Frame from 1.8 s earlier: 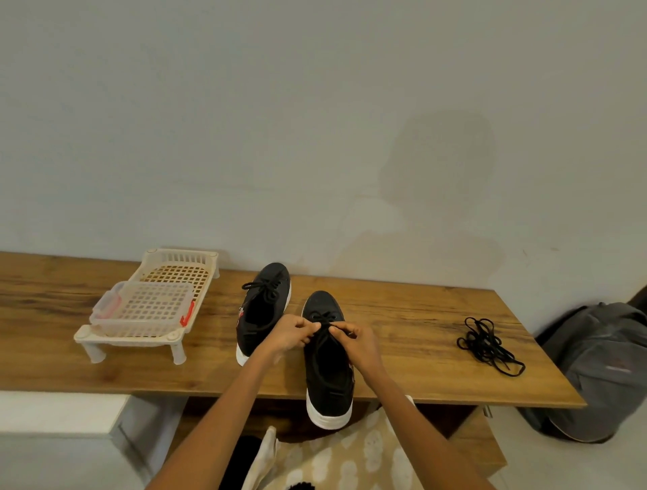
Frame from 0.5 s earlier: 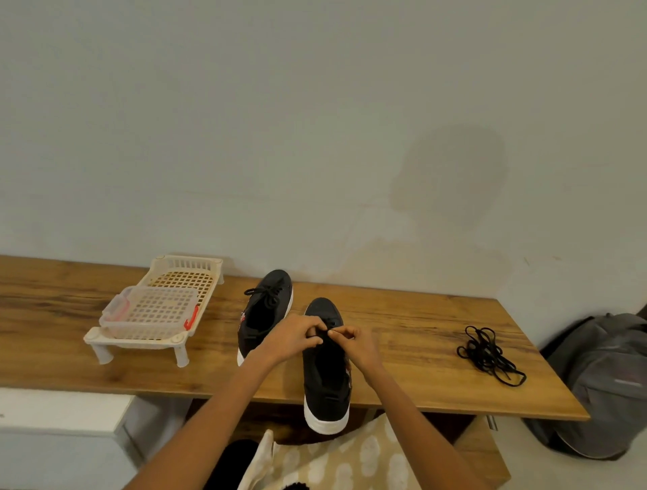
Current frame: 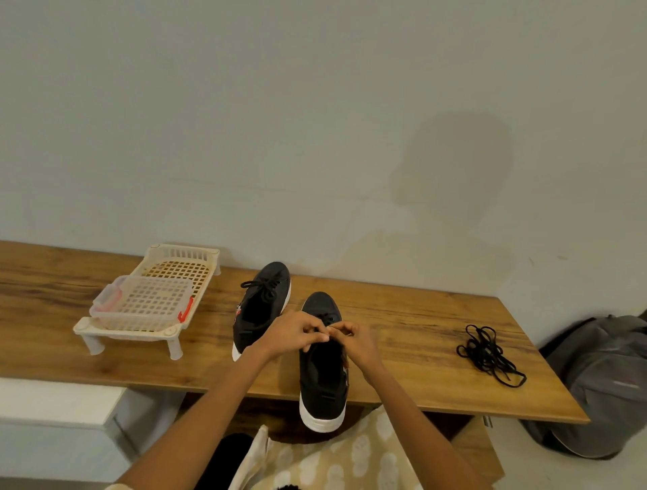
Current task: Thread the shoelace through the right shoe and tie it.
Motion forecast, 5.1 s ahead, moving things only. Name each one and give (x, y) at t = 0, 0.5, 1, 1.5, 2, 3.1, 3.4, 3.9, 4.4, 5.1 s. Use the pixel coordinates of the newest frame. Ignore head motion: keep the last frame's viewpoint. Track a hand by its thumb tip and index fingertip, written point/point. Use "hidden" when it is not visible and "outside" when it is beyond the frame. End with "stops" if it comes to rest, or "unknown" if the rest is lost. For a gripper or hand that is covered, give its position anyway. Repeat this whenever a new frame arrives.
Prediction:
left hand: (330, 335)/(330, 339) (325, 328)/(324, 330) (327, 323)/(331, 308) (327, 322)/(330, 318) (329, 327)/(329, 325) (325, 327)/(325, 332) (323, 329)/(317, 336) (314, 306)/(314, 311) (323, 330)/(326, 325) (325, 327)/(323, 328)
right hand: (329, 328)/(324, 328) (332, 329)/(325, 330) (330, 330)/(325, 332) (314, 329)/(328, 334) (330, 336)/(325, 336) (330, 334)/(332, 331) (329, 337)/(331, 333) (329, 335)/(327, 330) (328, 336)/(326, 328) (337, 331)/(332, 338)

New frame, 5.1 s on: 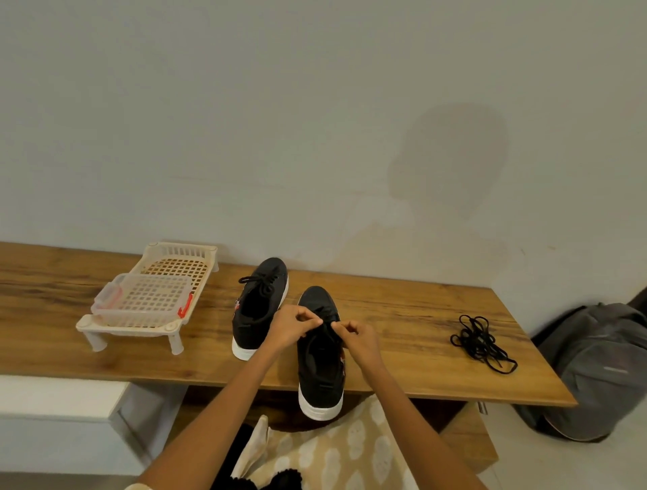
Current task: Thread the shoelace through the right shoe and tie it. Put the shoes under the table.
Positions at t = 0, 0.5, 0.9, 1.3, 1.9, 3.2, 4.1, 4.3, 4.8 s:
black sneaker with white sole (right foot): (320, 355) (320, 355) (320, 355) (320, 355) (320, 354) (303, 316) (296, 306) (286, 311) (284, 364)
black sneaker with white sole (left foot): (260, 307) (260, 307) (260, 307) (260, 307) (260, 307) (259, 302) (238, 306) (207, 327) (150, 399)
black shoelace: (327, 320) (326, 322) (325, 319) (328, 324) (307, 303) stops
left hand: (321, 320)/(320, 321) (314, 320)/(312, 324) (314, 318)/(311, 324) (313, 325)/(309, 332) (300, 329)/(299, 327) (265, 331)/(240, 313) (248, 337)/(232, 338) (211, 348)/(190, 350) (152, 396)/(144, 393)
right hand: (333, 323)/(328, 330) (339, 327)/(338, 339) (338, 324)/(338, 335) (335, 325)/(338, 341) (323, 350)/(334, 364) (286, 352)/(320, 319) (299, 343)/(309, 330) (300, 332)/(306, 327) (302, 358)/(302, 361)

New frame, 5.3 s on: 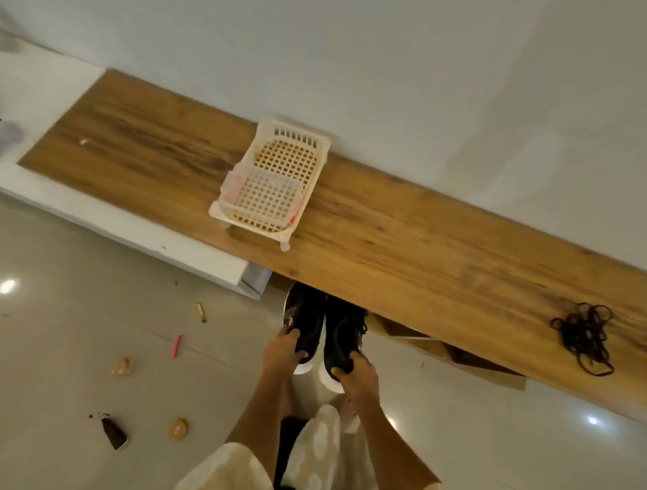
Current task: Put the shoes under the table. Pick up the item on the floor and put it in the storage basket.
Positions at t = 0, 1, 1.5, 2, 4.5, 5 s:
black sneaker with white sole (right foot): (344, 338) (350, 310) (343, 308) stops
black sneaker with white sole (left foot): (303, 323) (324, 300) (317, 299) stops
left hand: (303, 351)/(295, 340) (323, 310)/(319, 301) (301, 319)/(292, 310) (189, 345)/(186, 340) unknown
right hand: (332, 371)/(342, 361) (345, 317)/(355, 309) (326, 322)/(334, 309) (183, 338)/(181, 334) unknown

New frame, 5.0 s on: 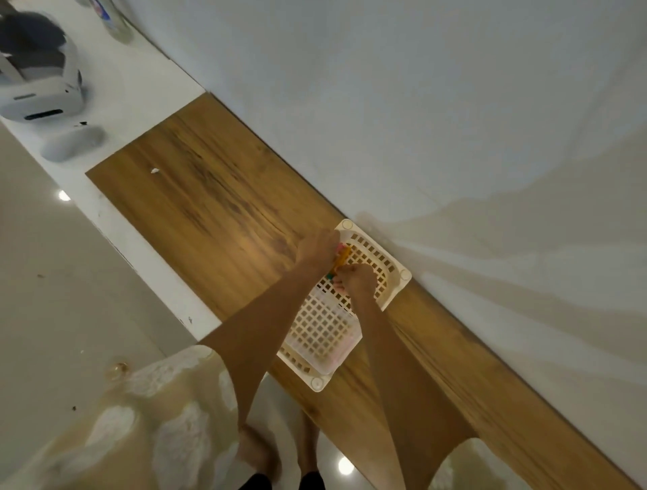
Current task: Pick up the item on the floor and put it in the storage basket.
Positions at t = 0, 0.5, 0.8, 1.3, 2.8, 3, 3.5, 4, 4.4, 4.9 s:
round orange lid: (146, 459) (146, 459) (146, 459) (146, 459) (50, 450) (52, 446) (48, 436) (55, 432) (48, 439) (45, 454)
small clear jar: (118, 372) (118, 372) (118, 372) (118, 372) (69, 430) (65, 430) (71, 424) (76, 425) (70, 428) (67, 437)

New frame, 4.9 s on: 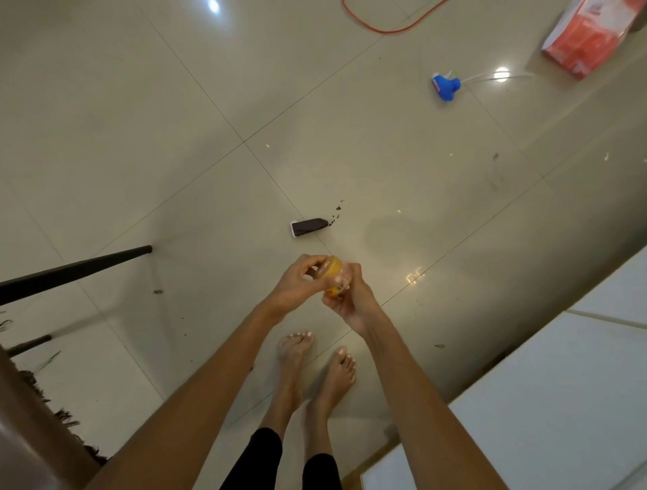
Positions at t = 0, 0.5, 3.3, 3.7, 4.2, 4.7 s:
round orange lid: (331, 272) (306, 255) outside outside outside hidden
small clear jar: (339, 279) (315, 263) hidden hidden hidden hidden
dark brown tapered tube: (309, 226) (309, 226) outside outside outside outside
left hand: (342, 277)/(338, 260) (320, 258)/(308, 246) outside outside outside outside
right hand: (339, 271)/(324, 275) (328, 241)/(304, 260) outside outside outside outside

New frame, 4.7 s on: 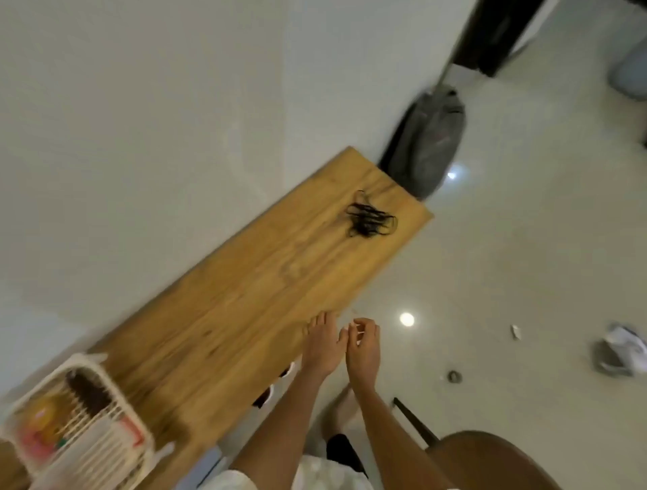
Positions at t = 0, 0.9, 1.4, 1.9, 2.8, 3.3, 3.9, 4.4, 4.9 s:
small tape roll: (455, 377) (455, 377) (459, 383) (498, 382) hidden hidden hidden (284, 322) (71, 460)
small battery: hidden (531, 450) (531, 450) (531, 450) (531, 361) (512, 333) (436, 320) (315, 298) (66, 422)
white and pink eraser: (516, 331) (516, 331) (516, 331) (516, 331) (516, 338) (491, 322) (430, 277) (303, 302) (102, 409)
left hand: (345, 323)/(338, 311) (480, 370)/(488, 361) (458, 383)/(463, 379) (497, 384)/(503, 381) (515, 334)/(514, 332) (497, 326)/(491, 320) (438, 282)/(423, 275) (303, 321)/(286, 317) (83, 453)/(57, 465)
right hand: (355, 328)/(354, 324) (494, 389)/(496, 386) (476, 397)/(478, 395) (517, 453)/(526, 456) (521, 360)/(520, 360) (499, 336)/(500, 330) (432, 273)/(425, 284) (301, 303)/(301, 309) (84, 418)/(90, 412)

